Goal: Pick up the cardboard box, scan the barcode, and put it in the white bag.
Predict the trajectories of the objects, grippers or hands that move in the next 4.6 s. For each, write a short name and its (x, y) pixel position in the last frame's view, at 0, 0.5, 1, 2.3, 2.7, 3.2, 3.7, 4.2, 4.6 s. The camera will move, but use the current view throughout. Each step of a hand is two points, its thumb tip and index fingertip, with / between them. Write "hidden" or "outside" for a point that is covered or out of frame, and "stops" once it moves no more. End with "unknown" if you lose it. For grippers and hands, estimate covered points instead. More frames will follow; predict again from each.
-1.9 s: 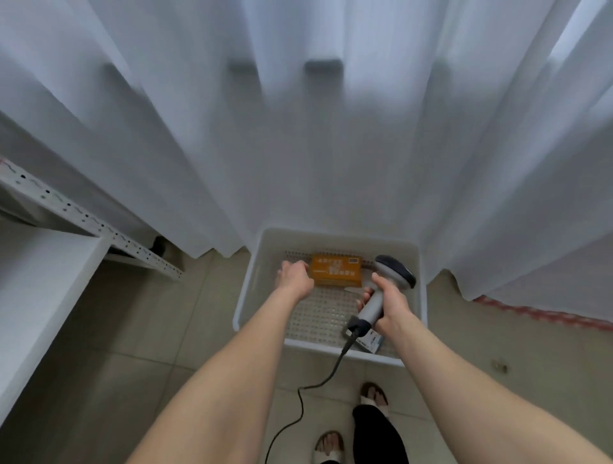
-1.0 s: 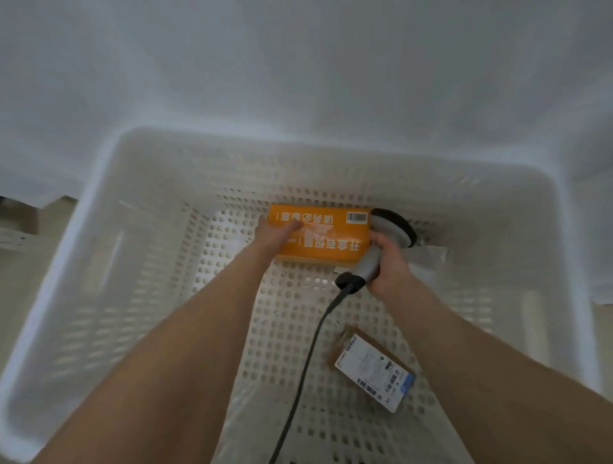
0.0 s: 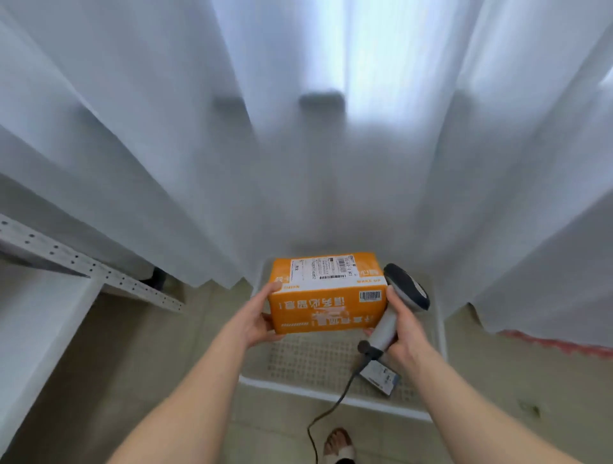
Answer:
orange cardboard box: (328, 293) (311, 315) (384, 391) outside outside outside hidden hidden outside
handheld barcode scanner: (396, 308) (423, 390) outside outside hidden hidden hidden hidden outside
left hand: (285, 285)/(285, 296) (255, 370)/(264, 358) unknown
right hand: (381, 288)/(375, 296) (401, 352)/(389, 353) (542, 451)/(451, 436) unknown

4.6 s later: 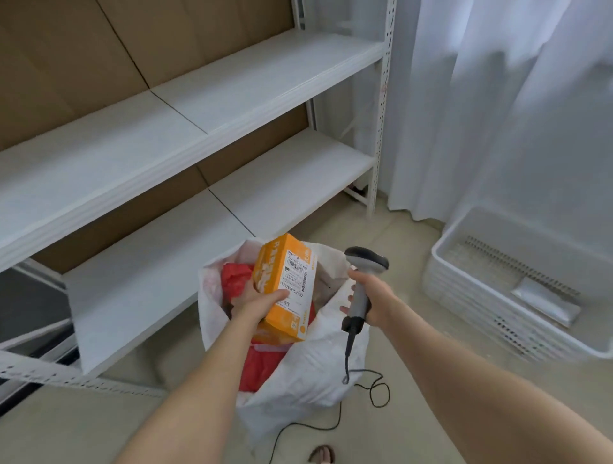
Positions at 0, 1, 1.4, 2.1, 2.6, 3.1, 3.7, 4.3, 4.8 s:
orange cardboard box: (284, 288) (285, 291) (257, 306) (247, 299) (247, 299) (247, 299) (247, 299) hidden hidden
handheld barcode scanner: (362, 284) (332, 288) (314, 291) (307, 284) (325, 291) (360, 289) (584, 276) outside outside
large white woven sack: (283, 340) (283, 340) (283, 340) (283, 340) (283, 340) (284, 328) (267, 296) stops
left hand: (290, 288)/(262, 280) (295, 315)/(288, 275) (247, 308)/(244, 289) (268, 325)/(277, 319) (280, 305)/(283, 303) (308, 296)/(308, 293) (491, 236)/(496, 237) (591, 203)/(593, 209) (592, 236)/(591, 240)
right hand: (342, 271)/(350, 277) (326, 287)/(329, 287) (308, 287)/(312, 290) (302, 283)/(304, 282) (316, 288)/(320, 288) (349, 285)/(352, 283) (563, 262)/(562, 267) outside outside

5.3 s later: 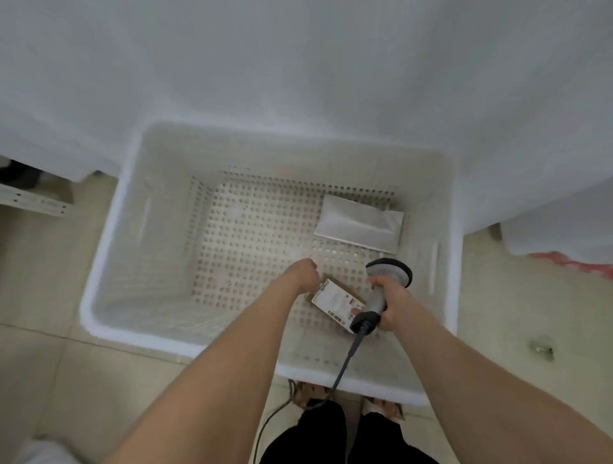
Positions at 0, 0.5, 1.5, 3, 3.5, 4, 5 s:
handheld barcode scanner: (381, 290) (367, 287) hidden hidden hidden hidden hidden
left hand: (311, 273)/(311, 262) (330, 277)/(319, 276) unknown
right hand: (363, 279)/(365, 288) (354, 282)/(349, 287) unknown

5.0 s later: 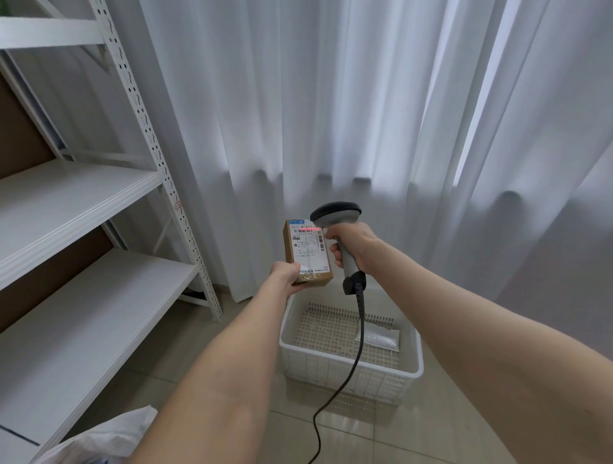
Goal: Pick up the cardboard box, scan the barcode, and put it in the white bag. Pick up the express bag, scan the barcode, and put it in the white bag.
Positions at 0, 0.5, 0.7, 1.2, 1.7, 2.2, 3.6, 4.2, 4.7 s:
small brown cardboard box: (307, 252) (308, 254) (308, 256) (271, 317) outside outside outside hidden hidden
handheld barcode scanner: (343, 239) (343, 241) (345, 244) (316, 296) outside outside (389, 368) (411, 294) (399, 308)
left hand: (299, 266)/(302, 267) (299, 267)/(302, 267) (299, 270)/(302, 270) (258, 315)/(262, 322) outside outside (325, 341)/(330, 333) (363, 278)/(369, 279) (369, 302)/(369, 303)
right hand: (328, 241)/(327, 241) (329, 242)/(329, 242) (331, 244)/(330, 244) (295, 298)/(301, 296) outside outside (369, 358)/(371, 360) (400, 289)/(401, 292) (390, 305)/(392, 306)

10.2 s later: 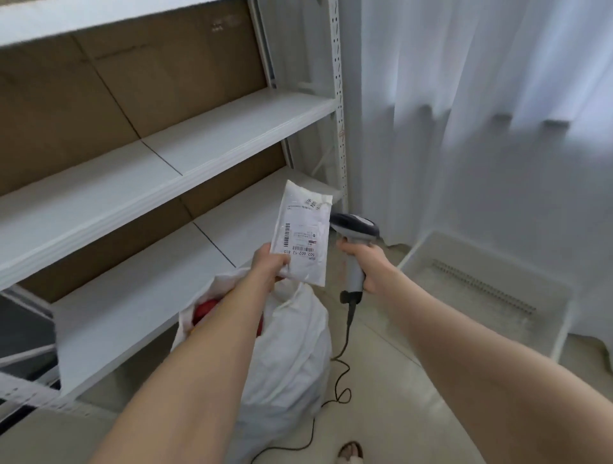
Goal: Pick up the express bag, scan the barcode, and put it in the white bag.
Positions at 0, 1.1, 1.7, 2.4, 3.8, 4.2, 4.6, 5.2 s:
white express mailer bag: (303, 232) (264, 319) (243, 307) (241, 314) stops
handheld barcode scanner: (354, 251) (283, 304) (260, 293) (273, 329) (245, 327) (231, 309) (234, 305) (291, 252)
large white woven sack: (263, 354) (263, 354) (263, 354) (259, 347) (221, 345) (205, 343) (209, 344) (241, 305)
left hand: (288, 262)/(286, 247) (244, 325)/(254, 310) (237, 332)/(240, 318) (190, 344)/(185, 343) (150, 297)/(147, 302) (123, 295)/(119, 285) (140, 303)/(141, 282) (215, 254)/(213, 257)
right hand: (335, 246)/(341, 245) (268, 301)/(278, 307) (249, 292)/(256, 296) (260, 327)/(269, 330) (234, 333)/(238, 328) (220, 312)/(224, 308) (221, 308)/(225, 306) (278, 249)/(289, 253)

